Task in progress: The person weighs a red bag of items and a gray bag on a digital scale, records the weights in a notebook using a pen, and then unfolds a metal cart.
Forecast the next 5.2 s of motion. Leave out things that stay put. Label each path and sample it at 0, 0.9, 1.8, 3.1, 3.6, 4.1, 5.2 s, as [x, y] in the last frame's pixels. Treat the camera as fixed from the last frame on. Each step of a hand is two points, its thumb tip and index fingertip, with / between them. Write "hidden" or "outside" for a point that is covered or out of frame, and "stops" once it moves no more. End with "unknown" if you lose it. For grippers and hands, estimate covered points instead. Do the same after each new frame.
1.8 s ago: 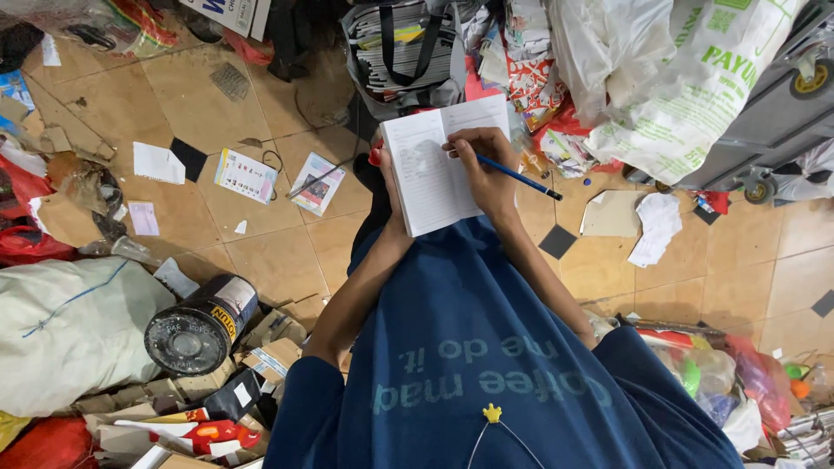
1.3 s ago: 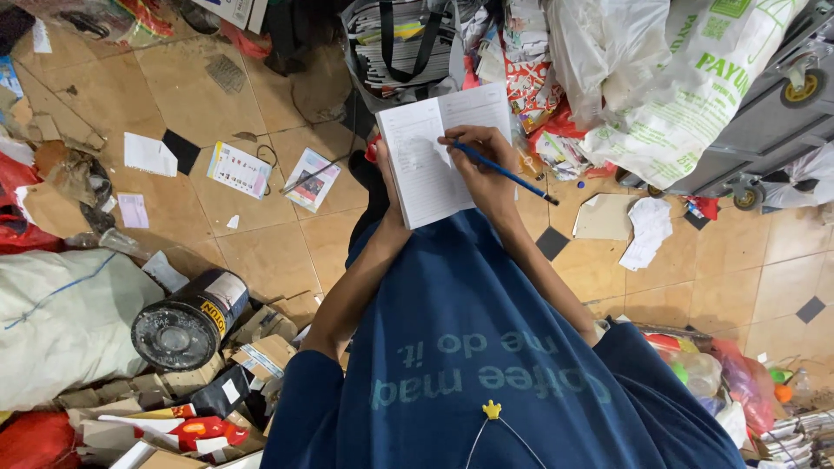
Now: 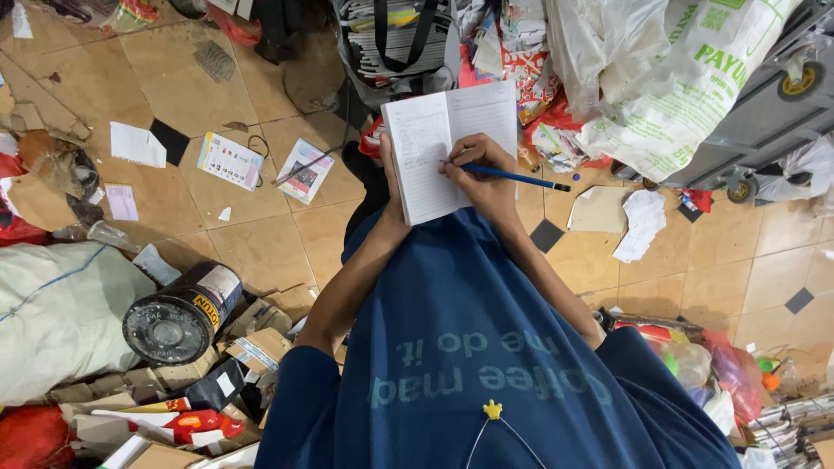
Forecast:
left hand: [380, 137]/[432, 122] [375, 131]/[434, 119] [373, 133]/[418, 111] [379, 130]/[427, 112] [381, 129]/[432, 115] [373, 128]/[421, 109] [372, 131]/[421, 114]
right hand: [448, 165]/[459, 165] [455, 151]/[472, 163] [456, 149]/[474, 164] [464, 145]/[485, 162] [461, 144]/[479, 159] [459, 142]/[475, 158] [463, 150]/[478, 166]

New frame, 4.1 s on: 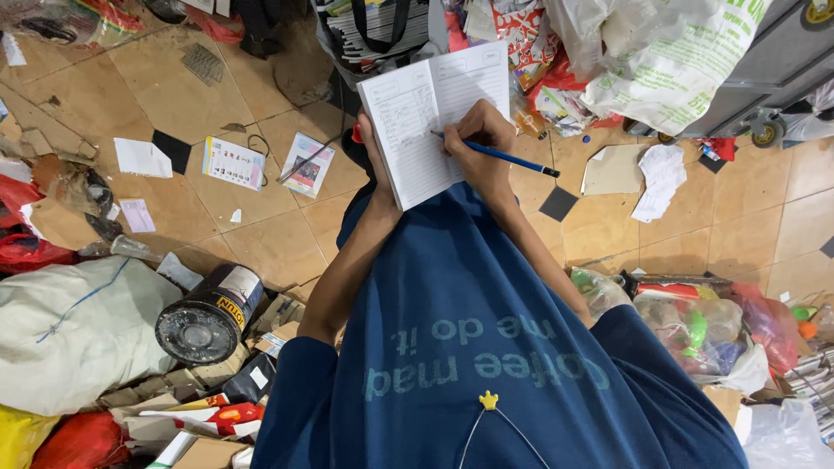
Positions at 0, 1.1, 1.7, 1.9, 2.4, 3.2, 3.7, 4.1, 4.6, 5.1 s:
small lined notebook: [433, 122] [433, 129] [433, 129] [431, 127] [396, 124] [352, 112] outside hidden hidden hidden
blue pen: [500, 155] [502, 166] [498, 170] [501, 163] [432, 121] hidden hidden hidden hidden hidden
red bag of papers: [357, 132] [357, 132] [357, 132] [357, 132] [357, 132] [357, 132] [357, 132] [357, 132] [413, 98] [417, 114]
left hand: [359, 120]/[407, 94] [359, 123]/[408, 99] [359, 121]/[403, 95] [357, 118]/[403, 94] [341, 113]/[394, 92] [354, 113]/[356, 92] outside outside [383, 130]/[375, 120] [383, 169]/[386, 150]
right hand: [447, 126]/[466, 141] [452, 133]/[469, 149] [454, 132]/[469, 151] [454, 129]/[470, 145] [428, 106]/[417, 94] [370, 122]/[374, 84] outside unknown

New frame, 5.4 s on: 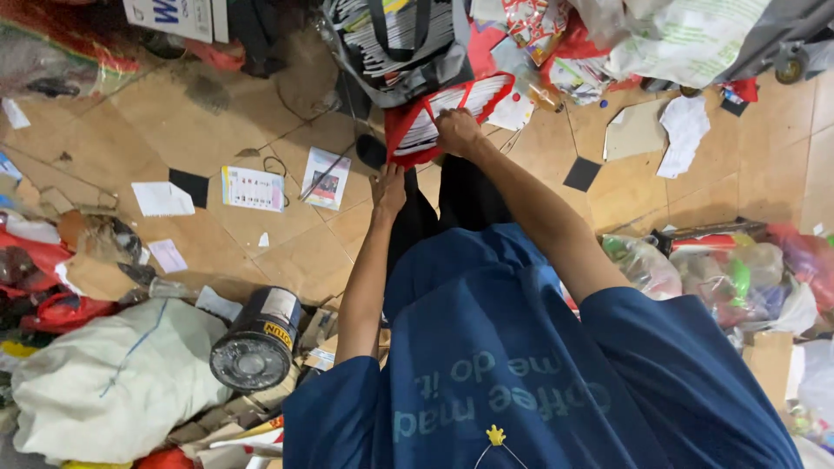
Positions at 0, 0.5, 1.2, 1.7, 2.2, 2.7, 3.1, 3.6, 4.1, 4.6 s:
red bag of papers: [443, 117] [450, 139] [492, 181] [382, 186] [300, 114] [295, 96] stops
gray tote bag of papers: [397, 46] [397, 46] [397, 46] [397, 46] [397, 46] [397, 46] [397, 46] [387, 20] [390, 39] [395, 65]
left hand: [398, 186]/[400, 168] [403, 182]/[402, 176] [460, 220]/[450, 223] [363, 222]/[361, 229] [289, 197]/[279, 184] [328, 198]/[324, 195] [363, 166]/[357, 166] [396, 98]/[392, 100] [378, 31]/[361, 29] [386, 47]/[365, 54]
right hand: [439, 138]/[441, 128] [442, 184]/[452, 177] [480, 201]/[481, 195] [378, 208]/[384, 196] [315, 181]/[315, 171] [354, 192]/[352, 182] [400, 111]/[399, 106] [406, 84]/[394, 51] [429, 75]/[424, 53] [439, 127]/[440, 116]

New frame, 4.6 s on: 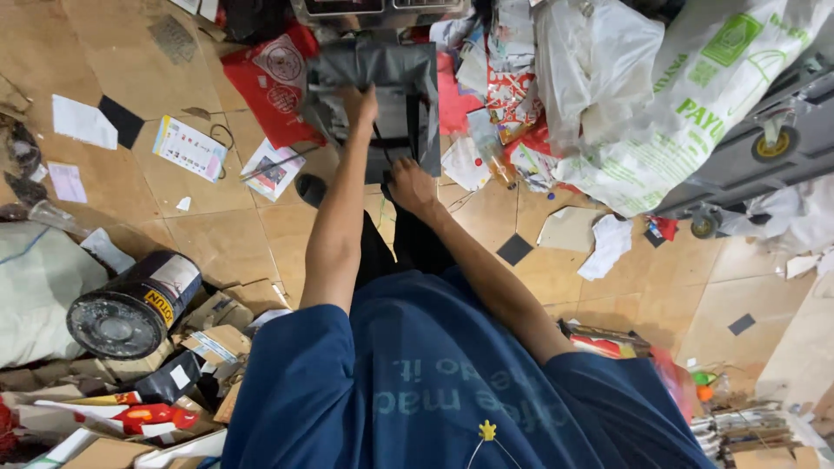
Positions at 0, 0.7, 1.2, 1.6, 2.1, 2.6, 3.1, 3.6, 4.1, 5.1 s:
gray tote bag of papers: [375, 104] [390, 107] [376, 115] [374, 123] [324, 177] [245, 112] [286, 70] [286, 44] stops
digital platform scale: [378, 10] [378, 10] [378, 10] [378, 10] [378, 10] [378, 10] [378, 10] [378, 10] [378, 10] outside
left hand: [375, 82]/[356, 79] [383, 105]/[365, 99] [341, 137]/[300, 116] [317, 137]/[313, 142] [258, 170]/[263, 184] [159, 143]/[175, 163] [251, 145]/[256, 144] [276, 166]/[281, 167] [298, 134]/[298, 131] outside
right hand: [395, 177]/[399, 167] [428, 136]/[469, 110] [427, 155]/[431, 160] [415, 170]/[423, 176] [363, 168]/[371, 168] [292, 111]/[307, 119] [299, 134]/[302, 125] [322, 165]/[325, 175] [446, 92]/[449, 88] outside

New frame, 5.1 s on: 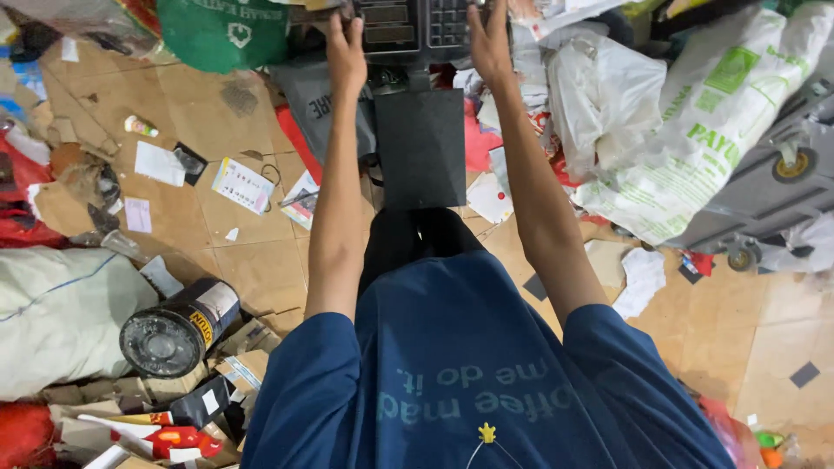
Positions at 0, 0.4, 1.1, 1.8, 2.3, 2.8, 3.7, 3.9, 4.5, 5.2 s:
digital platform scale: [417, 31] [429, 8] [426, 8] outside outside [420, 29] stops
left hand: [356, 25]/[344, 9] [369, 16]/[364, 11] [361, 19]/[355, 11] [361, 19]/[352, 14] [384, 17]/[374, 7] [432, 136]/[418, 109] [549, 295]/[559, 268] [571, 319]/[583, 296] [634, 309]/[640, 295] [751, 297]/[753, 284]
right hand: [471, 9]/outside [495, 17]/outside [490, 14]/outside [475, 39]/outside [495, 42]/outside [490, 161]/[521, 137] [562, 322]/[596, 320] [583, 355]/[611, 356] [646, 350]/[665, 348] [765, 323]/[782, 316]

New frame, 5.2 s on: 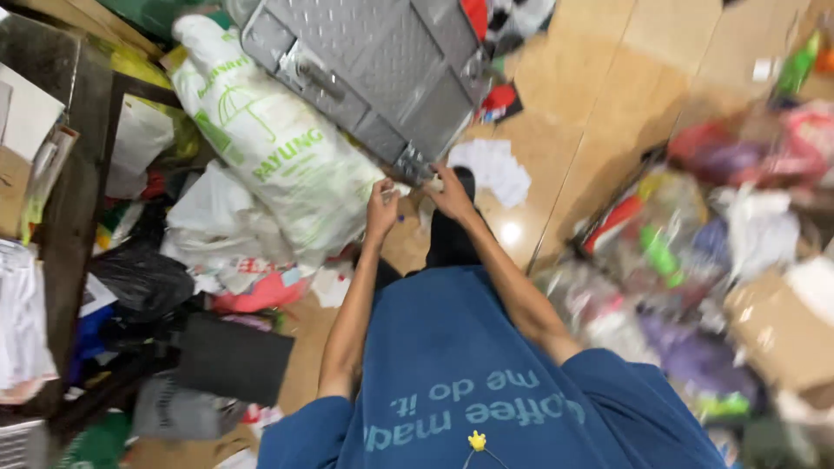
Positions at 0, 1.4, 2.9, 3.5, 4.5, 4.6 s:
gray folding metal cart: [371, 72] [370, 30] [378, 26] [425, 20] [529, 119] [529, 126]
left hand: [399, 191]/[390, 180] [358, 17]/[345, 10] [323, 5]/outside [393, 45]/[375, 20] [429, 169]/[424, 173] [435, 170]/[432, 177]
right hand: [425, 194]/[431, 168] outside outside outside [560, 126]/[553, 125] [567, 127]/[556, 128]

